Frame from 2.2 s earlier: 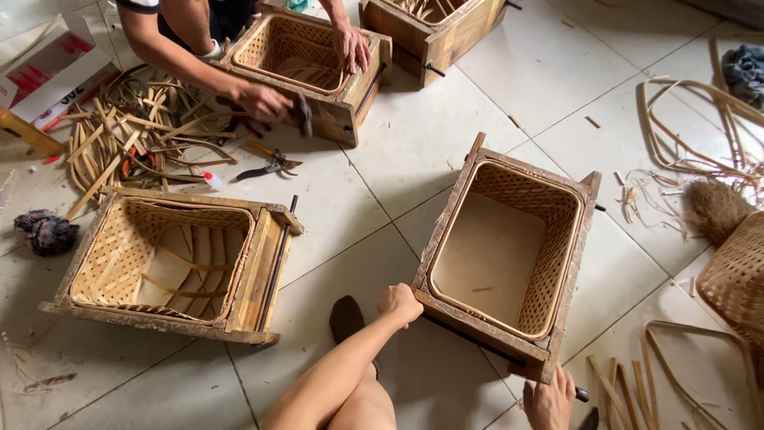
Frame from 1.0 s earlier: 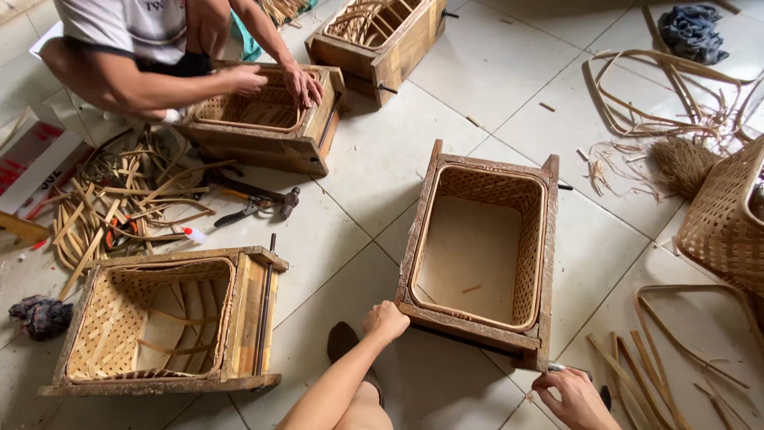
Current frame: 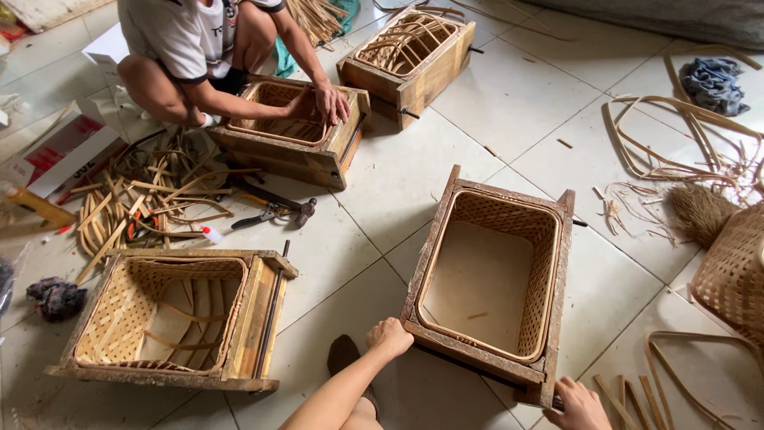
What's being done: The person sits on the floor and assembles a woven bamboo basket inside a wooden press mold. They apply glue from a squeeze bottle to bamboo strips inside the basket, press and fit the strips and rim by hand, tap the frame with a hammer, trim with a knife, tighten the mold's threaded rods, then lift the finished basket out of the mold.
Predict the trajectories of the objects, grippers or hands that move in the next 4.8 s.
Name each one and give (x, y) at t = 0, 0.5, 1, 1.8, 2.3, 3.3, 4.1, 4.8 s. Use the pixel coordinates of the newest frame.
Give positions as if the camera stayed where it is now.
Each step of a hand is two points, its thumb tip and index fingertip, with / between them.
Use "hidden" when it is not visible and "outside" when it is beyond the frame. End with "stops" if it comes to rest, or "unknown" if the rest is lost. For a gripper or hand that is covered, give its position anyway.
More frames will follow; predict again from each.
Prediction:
dark wooden press mold: (491, 282) (493, 277) (487, 281) (481, 290) (457, 287) (449, 283) (458, 284) (475, 287)
woven bamboo basket: (491, 275) (491, 272) (487, 277) (481, 283) (455, 287) (448, 284) (456, 284) (473, 288)
black tubular socket wrench: (559, 404) (576, 408) (567, 410) (552, 411) outside outside outside (547, 423)
left hand: (401, 336)/(397, 333) (400, 336)/(395, 332) (397, 340)/(391, 335) (388, 351)/(380, 345) (366, 362)/(354, 360) (360, 363)/(350, 354) (366, 364)/(354, 357) (374, 369)/(371, 363)
right hand: (536, 410)/(542, 373) (544, 417)/(537, 406) (556, 394)/(553, 385) (556, 404)/(552, 396) (537, 423)/(533, 418) outside/(528, 422) outside outside/(541, 408)

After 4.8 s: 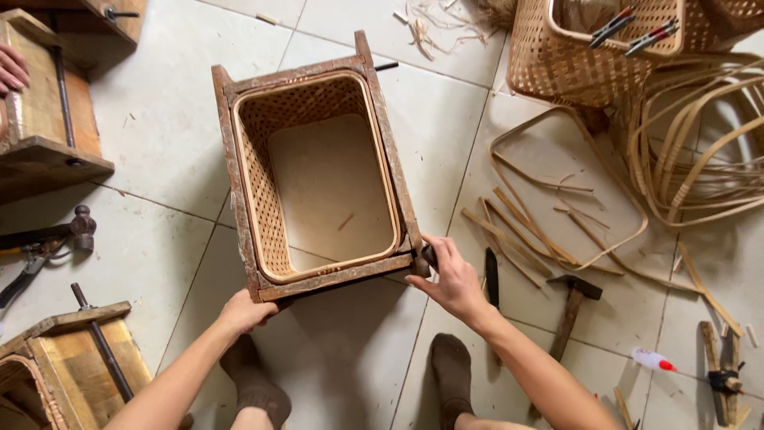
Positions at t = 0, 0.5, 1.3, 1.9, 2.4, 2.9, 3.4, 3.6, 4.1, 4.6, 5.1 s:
dark wooden press mold: (318, 173) (353, 241) (361, 271) (344, 279) (340, 276) (338, 278) stops
woven bamboo basket: (316, 176) (354, 241) (357, 273) (343, 282) (341, 279) (338, 280) stops
black tubular socket wrench: (430, 256) (476, 318) (427, 135) (419, 139) (412, 144) (426, 135) stops
left hand: (275, 308)/(271, 305) (326, 376)/(319, 366) (259, 192)/(263, 200) (246, 204)/(250, 211) (243, 205)/(250, 212) (240, 206)/(241, 213) (229, 195)/(224, 211) stops
right hand: (413, 282)/(420, 247) (470, 325)/(472, 287) (405, 144)/(405, 142) (388, 143)/(389, 143) (384, 159)/(386, 156) (400, 169)/(394, 153) (386, 134)/(381, 136) (385, 132)/(380, 137) (390, 129)/(381, 135) stops

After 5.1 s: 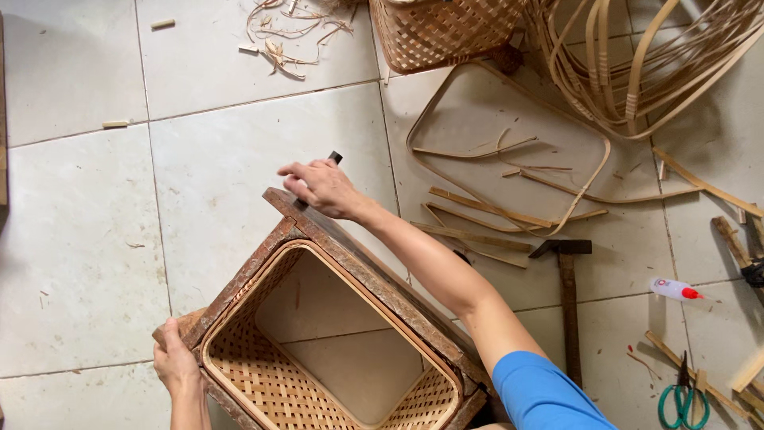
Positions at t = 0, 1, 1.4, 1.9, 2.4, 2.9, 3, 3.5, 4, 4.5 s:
dark wooden press mold: (328, 338) (330, 338) (337, 337) (341, 341) (326, 356) (350, 334) stops
woven bamboo basket: (331, 342) (332, 342) (340, 343) (344, 347) (328, 355) (352, 333) stops
black tubular socket wrench: (322, 173) (317, 190) (364, 152) stops
wooden-handled knife with black blade: (493, 308) (493, 308) (493, 308) (493, 308) (493, 308) (469, 250) (392, 272) (273, 249) (269, 232) (299, 224)
left hand: (168, 322)/(177, 328) (168, 321)/(176, 323) (182, 319)/(165, 318) (181, 326)/(172, 324) (265, 398)/(229, 388) (275, 372)/(238, 366) (273, 374)/(237, 365) (275, 371)/(246, 358) (276, 374)/(245, 361) (275, 377)/(246, 363)
right hand: (292, 181)/(287, 184) (327, 174)/(309, 178) (291, 176)/(288, 159) (286, 194)/(281, 172) (518, 325)/(517, 306) (473, 259)/(474, 240) (404, 267)/(391, 242) (286, 250)/(285, 229) (287, 222)/(274, 218) (316, 228)/(319, 216)

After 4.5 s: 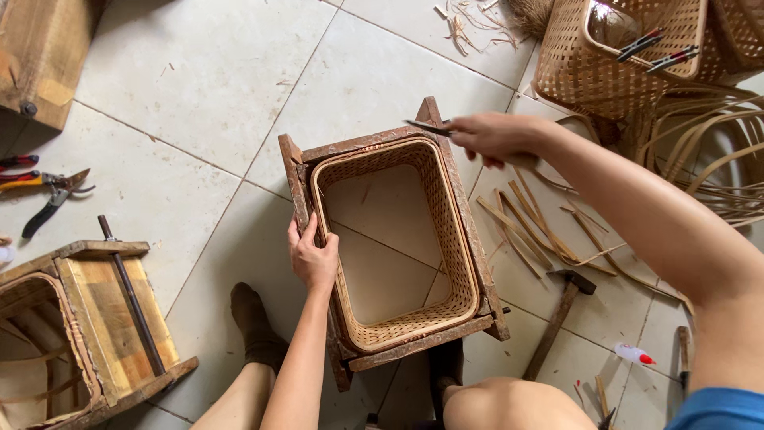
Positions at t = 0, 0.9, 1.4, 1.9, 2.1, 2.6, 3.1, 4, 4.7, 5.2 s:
wooden-handled knife with black blade: (451, 133) (432, 126) (422, 123) (435, 110) (435, 126) (534, 321) (519, 368) (479, 338) (505, 329) (552, 299)
left hand: (329, 234)/(313, 213) (329, 236)/(313, 214) (329, 233)/(313, 211) (329, 232)/(312, 212) (330, 234)/(312, 212) (422, 295)/(425, 277) (373, 345)/(375, 349) (375, 347)/(374, 341) (376, 351)/(371, 345) (442, 352)/(439, 325)
right hand: (453, 144)/(448, 144) (467, 163)/(464, 152) (426, 126)/(424, 123) (426, 106)/(441, 110) (432, 124)/(438, 120) (530, 325)/(516, 297) (527, 395)/(496, 357) (486, 350)/(453, 335) (504, 334)/(475, 321) (545, 307)/(542, 284)

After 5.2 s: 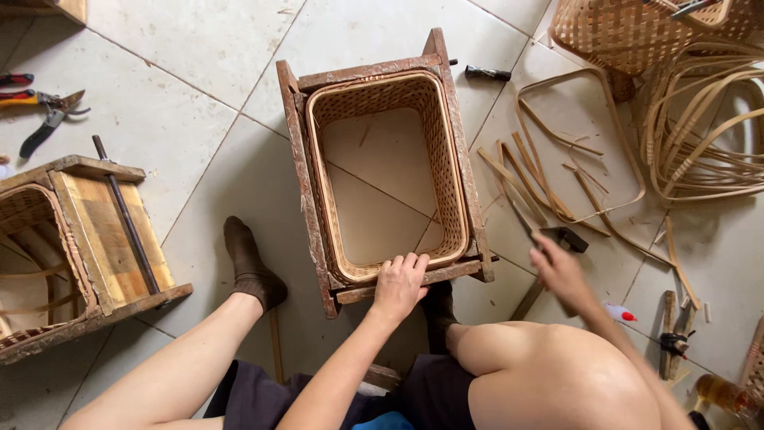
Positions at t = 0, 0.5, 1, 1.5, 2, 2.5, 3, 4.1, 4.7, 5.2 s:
dark wooden press mold: (386, 176) (390, 175) (397, 160) (420, 187) (324, 8) (298, 4) (304, 5) (313, 7) (311, 8) (325, 9)
woven bamboo basket: (387, 176) (391, 175) (396, 150) (403, 112) (355, 92) (337, 89) (343, 89) (346, 90) (346, 91) (353, 93)
wooden-handled knife with black blade: (537, 245) (502, 285) (482, 277) (456, 286) (428, 190) (422, 176) (420, 175) (411, 174) (421, 171) (379, 185)
left hand: (423, 289)/(422, 263) (421, 279)/(421, 260) (433, 256)/(423, 235) (450, 177)/(423, 153) outside outside outside outside outside outside
right hand: (529, 253)/(529, 232) (487, 278)/(492, 258) (464, 266)/(471, 247) (450, 280)/(441, 276) (424, 176)/(413, 171) (420, 163)/(410, 154) (411, 166)/(414, 153) (402, 158)/(395, 175) (414, 160)/(414, 171) (369, 178)/(373, 186)

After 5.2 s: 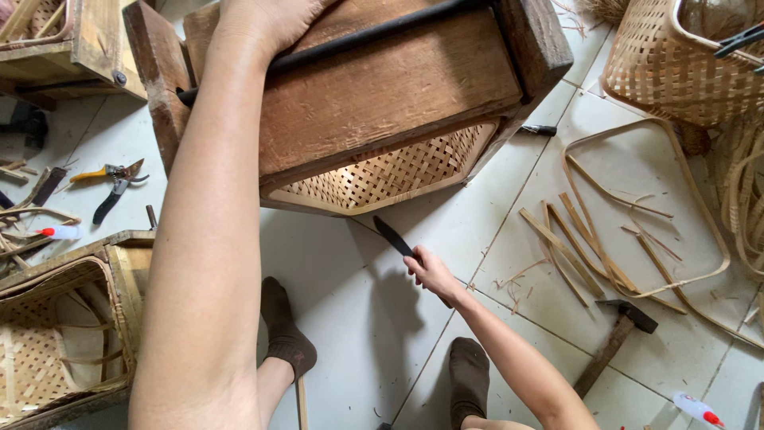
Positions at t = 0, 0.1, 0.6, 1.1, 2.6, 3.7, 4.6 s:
dark wooden press mold: (352, 93) (355, 92) (357, 93) (353, 96) (340, 101) (334, 82) (349, 66)
wooden-handled knife with black blade: (412, 259) (414, 251) (417, 250) (423, 237) (460, 226) (492, 259) (532, 235)
left hand: outside/(309, 6) outside/(308, 7) outside/(309, 13) outside/(304, 16) outside/(304, 10) outside outside
right hand: (401, 253)/(405, 259) (399, 247)/(406, 249) (402, 244)/(409, 253) (411, 233)/(420, 232) (445, 224)/(455, 225) (489, 238)/(454, 234) (506, 218)/(492, 218)

